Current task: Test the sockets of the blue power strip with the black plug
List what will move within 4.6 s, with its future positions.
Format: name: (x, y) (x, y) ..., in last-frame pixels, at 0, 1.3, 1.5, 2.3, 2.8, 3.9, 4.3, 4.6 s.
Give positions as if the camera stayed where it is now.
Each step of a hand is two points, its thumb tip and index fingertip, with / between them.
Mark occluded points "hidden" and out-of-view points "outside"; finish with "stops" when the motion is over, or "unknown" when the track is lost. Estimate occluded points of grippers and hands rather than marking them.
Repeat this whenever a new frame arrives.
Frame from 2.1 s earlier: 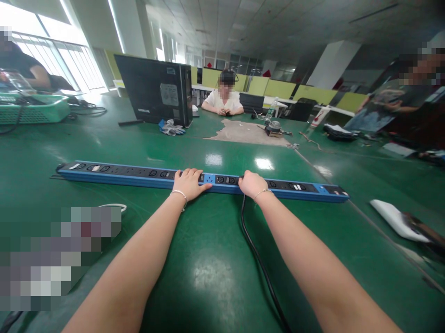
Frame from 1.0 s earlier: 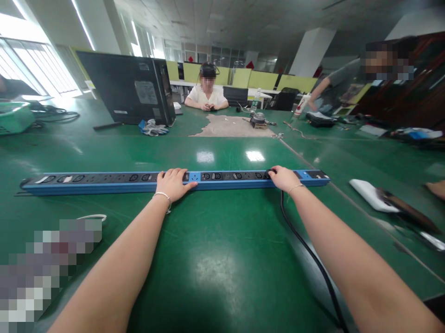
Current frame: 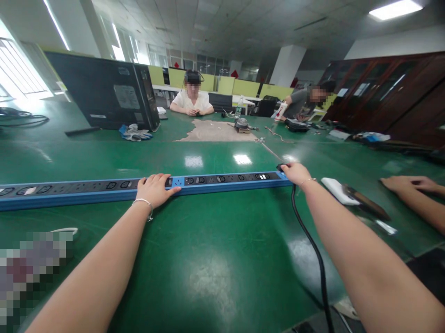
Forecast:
right hand: (282, 166)/(283, 169) (277, 173)/(278, 173) (277, 173)/(278, 173) (285, 172)/(286, 174) (285, 171)/(287, 173) (278, 172)/(279, 174) (276, 173)/(278, 174) (286, 163)/(286, 164)

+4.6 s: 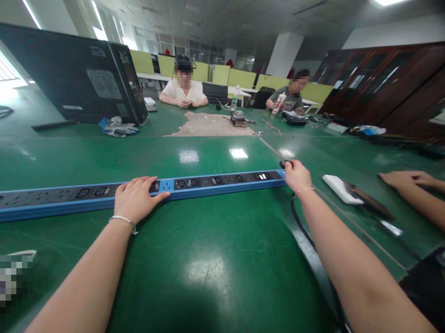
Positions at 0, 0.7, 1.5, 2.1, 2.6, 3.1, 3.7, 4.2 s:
black plug with cord: (284, 165) (252, 173) (258, 161) (208, 177) (204, 178) (207, 178) (178, 175) (167, 183)
right hand: (287, 161)/(288, 161) (253, 170)/(253, 172) (259, 160)/(258, 160) (209, 174)/(211, 174) (205, 177)/(205, 174) (205, 177)/(207, 175) (177, 170)/(178, 172) (161, 180)/(166, 177)

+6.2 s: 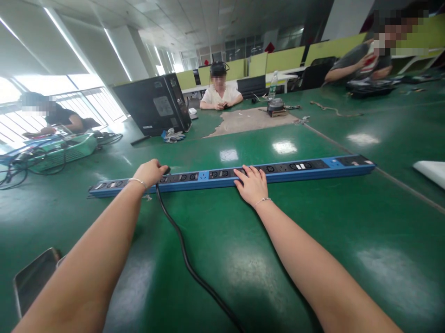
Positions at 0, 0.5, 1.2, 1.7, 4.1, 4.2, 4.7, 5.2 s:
black plug with cord: (165, 170) (170, 176) (172, 164) (200, 174) (241, 174) (237, 170) (235, 171) (252, 169)
left hand: (167, 167)/(162, 170) (174, 175)/(169, 176) (175, 163)/(168, 165) (203, 171)/(200, 177) unknown
right hand: (236, 181)/(235, 171) (236, 181)/(235, 171) (236, 181)/(235, 171) (237, 181)/(235, 172) (244, 176)/(241, 170) (238, 174)/(237, 170) (235, 172)/(236, 170) unknown

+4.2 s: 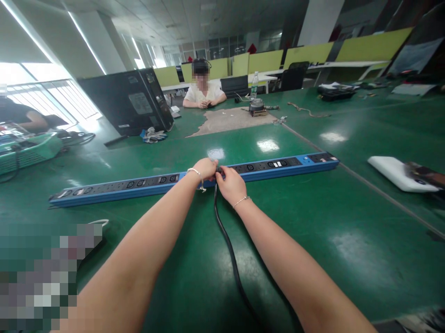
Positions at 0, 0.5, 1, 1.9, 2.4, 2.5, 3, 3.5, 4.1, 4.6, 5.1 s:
black plug with cord: (218, 170) (216, 171) (233, 168) (261, 164) (298, 137) (305, 148) (298, 157) (296, 161) (310, 142) (307, 158) (312, 146)
left hand: (217, 163)/(214, 171) (211, 176)/(209, 168) (214, 176)/(209, 167) (214, 176)/(209, 168) stops

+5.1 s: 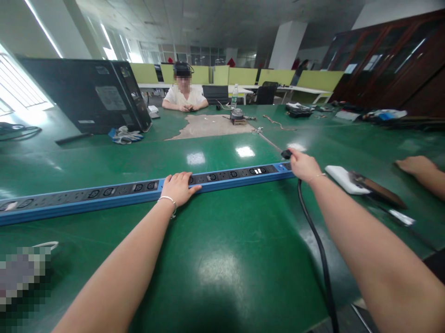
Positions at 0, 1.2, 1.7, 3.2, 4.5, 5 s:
black plug with cord: (286, 154) (273, 167) (280, 149) (242, 150) (200, 178) (202, 177)
left hand: (200, 184)/(192, 173) (200, 184)/(192, 173) (200, 184)/(192, 173) (182, 190)/(174, 175) (183, 189)/(175, 175) (161, 194)/(150, 177)
right hand: (290, 157)/(286, 151) (277, 167)/(273, 161) (282, 153)/(278, 146) (246, 152)/(241, 146) (200, 177)/(200, 170) (200, 178)/(199, 170)

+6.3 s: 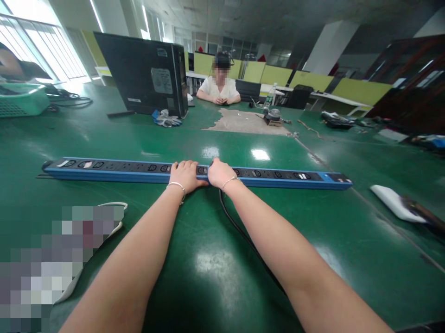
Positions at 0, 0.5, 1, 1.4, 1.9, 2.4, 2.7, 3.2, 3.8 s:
black plug with cord: (212, 169) (206, 171) (214, 169) (217, 163) (172, 161) (175, 166) (175, 166) (202, 161) (210, 168)
left hand: (207, 179)/(198, 164) (202, 176)/(199, 162) (217, 169)/(213, 167) (221, 161)/(216, 156) (171, 161)/(169, 160) (178, 165)/(175, 164) (179, 166)/(176, 164) (204, 160)/(201, 159) (213, 167)/(211, 165)
right hand: (211, 171)/(213, 167) (212, 169)/(213, 164) (246, 184)/(244, 172) (250, 184)/(244, 171) (248, 184)/(244, 172) (247, 185)/(244, 172) (246, 185)/(244, 172) (247, 183)/(244, 172) (249, 184)/(247, 171)

